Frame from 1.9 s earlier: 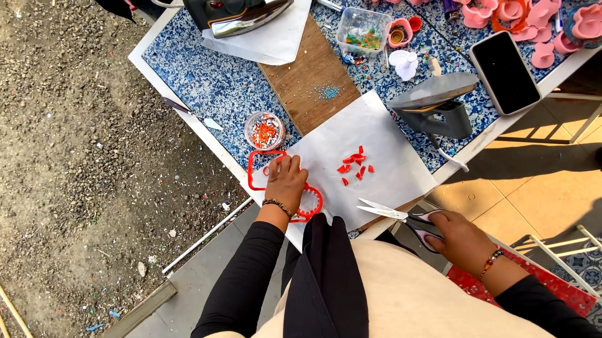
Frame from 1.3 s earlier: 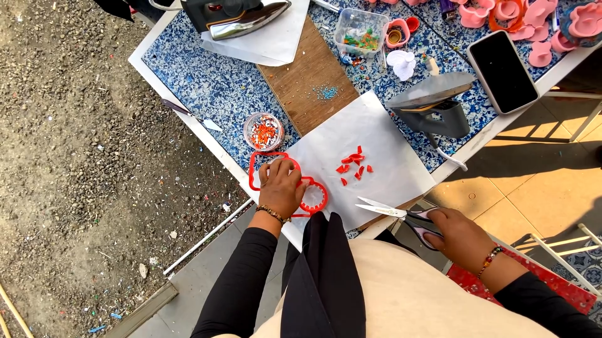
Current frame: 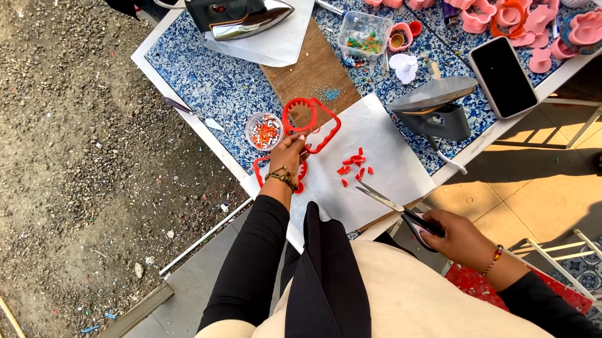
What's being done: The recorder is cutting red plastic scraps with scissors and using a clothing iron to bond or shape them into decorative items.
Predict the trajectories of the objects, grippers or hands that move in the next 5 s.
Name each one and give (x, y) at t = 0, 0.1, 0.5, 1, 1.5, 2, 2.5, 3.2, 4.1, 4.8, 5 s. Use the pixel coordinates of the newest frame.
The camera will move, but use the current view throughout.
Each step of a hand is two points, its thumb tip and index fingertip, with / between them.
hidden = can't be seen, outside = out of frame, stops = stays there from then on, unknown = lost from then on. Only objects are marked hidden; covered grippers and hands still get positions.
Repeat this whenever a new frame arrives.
black-handled scissors: (403, 210) (403, 210) (405, 212) (392, 206) (369, 200) (368, 199) (366, 201) (363, 199) (364, 198) stops
small red plastic cap: (299, 188) (299, 188) (301, 188) (330, 172) (348, 176) (342, 172) (346, 177) stops
left hand: (302, 137)/(304, 138) (306, 133)/(307, 128) (298, 197)/(305, 183) (334, 181)/(328, 167) (347, 182)/(344, 169) (337, 171)/(344, 180) (342, 178)/(345, 189) stops
right hand: (419, 233)/(423, 223) (421, 235)/(423, 222) (424, 237)/(424, 223) (401, 228)/(403, 225) (372, 219)/(377, 220) (369, 223)/(379, 223) (366, 224)/(381, 222) (363, 218)/(377, 220) (361, 216)/(378, 218) (359, 217)/(377, 216) (364, 215)/(379, 215)

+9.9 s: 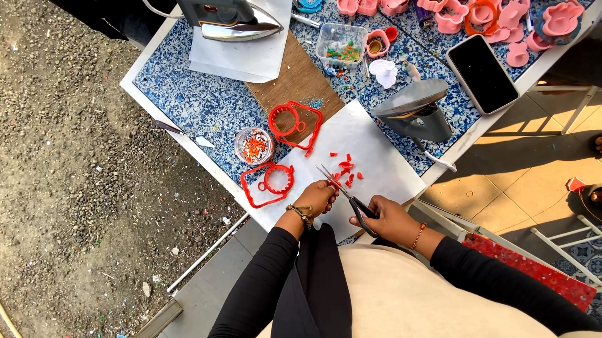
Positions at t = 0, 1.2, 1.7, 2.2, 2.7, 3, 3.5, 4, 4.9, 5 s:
left hand: (336, 188)/(338, 196) (334, 185)/(337, 192) (330, 181)/(331, 186) (331, 181)/(331, 188) (333, 182)/(333, 188) (332, 181)/(333, 188) (326, 179)/(331, 175) (329, 183)/(329, 183) stops
right hand: (351, 224)/(372, 219) (355, 222)/(368, 221) (353, 214)/(364, 220) (352, 220)/(370, 221) (353, 218)/(370, 219) (353, 220)/(370, 220) (363, 224)/(374, 226) (356, 227)/(373, 222) (351, 220)/(372, 217) (352, 220)/(372, 218)

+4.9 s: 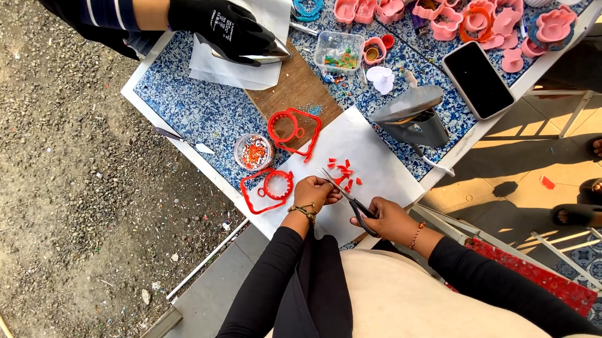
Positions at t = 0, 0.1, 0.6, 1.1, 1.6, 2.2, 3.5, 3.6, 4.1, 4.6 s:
black-handled scissors: (352, 201) (352, 201) (364, 194) (371, 201) (370, 199) (367, 201) (357, 200) stops
small red plastic scrap: (307, 160) (307, 160) (307, 160) (309, 157) (313, 158) (324, 164) (341, 183) stops
left hand: (330, 184)/(331, 185) (331, 184)/(331, 186) (328, 175)/(328, 177) (309, 156)/(303, 161) (312, 163)/(305, 159) (320, 164)/(318, 161) (337, 183)/(336, 184) stops
right hand: (351, 223)/(372, 219) (351, 223)/(372, 220) (362, 217)/(378, 217) (370, 223)/(385, 223) (371, 221)/(386, 222) (366, 222)/(381, 222) (355, 222)/(374, 222) (354, 219)/(372, 220) (356, 220)/(375, 219) (359, 222)/(377, 221)

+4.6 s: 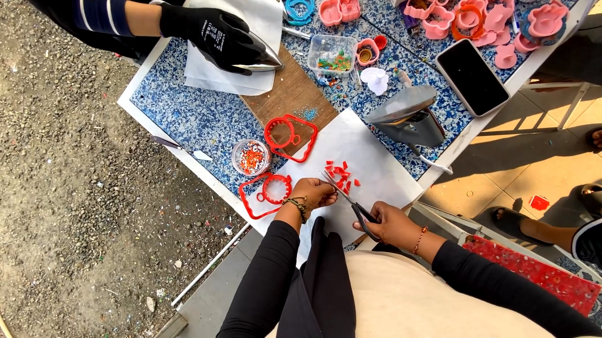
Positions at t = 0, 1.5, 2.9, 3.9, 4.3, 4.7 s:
black-handled scissors: (355, 206) (365, 204) (354, 207) (382, 205) (384, 203) (391, 204)
left hand: (332, 187)/(333, 190) (332, 174)/(329, 173) (333, 188)/(334, 192) (332, 191)/(325, 185) (337, 183)/(332, 176) (342, 167)/(344, 163)
right hand: (354, 226)/(373, 224) (365, 225)/(379, 224) (352, 226)/(370, 226) (382, 225)/(395, 228) (383, 225)/(395, 227) (389, 225)/(398, 227)

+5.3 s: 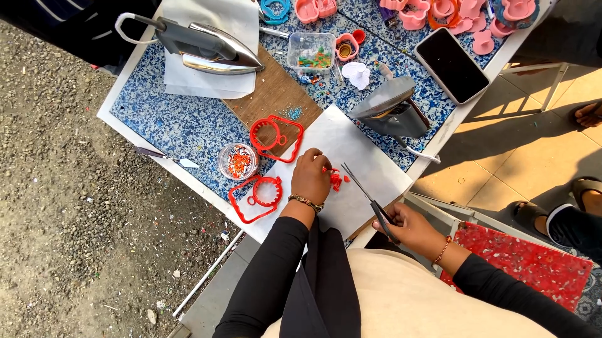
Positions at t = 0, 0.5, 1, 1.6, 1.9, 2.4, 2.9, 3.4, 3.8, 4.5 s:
black-handled scissors: (373, 203) (348, 201) (342, 199) (347, 198) (375, 183) (369, 195) (381, 197) (380, 193) (383, 196) (347, 205)
red plastic ring with handle: (256, 198) (256, 198) (256, 198) (256, 198) (256, 198) (256, 198) (256, 192) (264, 188) (288, 178) (266, 188)
left hand: (329, 171)/(328, 168) (325, 183)/(322, 181) (322, 185)/(321, 185) (322, 183)/(320, 182) (310, 175)/(310, 172) (316, 181)/(314, 167) (252, 203)/(246, 196) (282, 207)/(277, 198) (291, 190)/(296, 185) (292, 173)/(297, 159)
right hand: (373, 224)/(383, 223) (348, 221)/(361, 218) (342, 219)/(359, 218) (349, 219)/(364, 218) (372, 203)/(386, 204) (370, 216)/(387, 215) (391, 216)/(391, 216) (389, 213)/(386, 213) (391, 217)/(389, 217) (364, 229)/(366, 216)

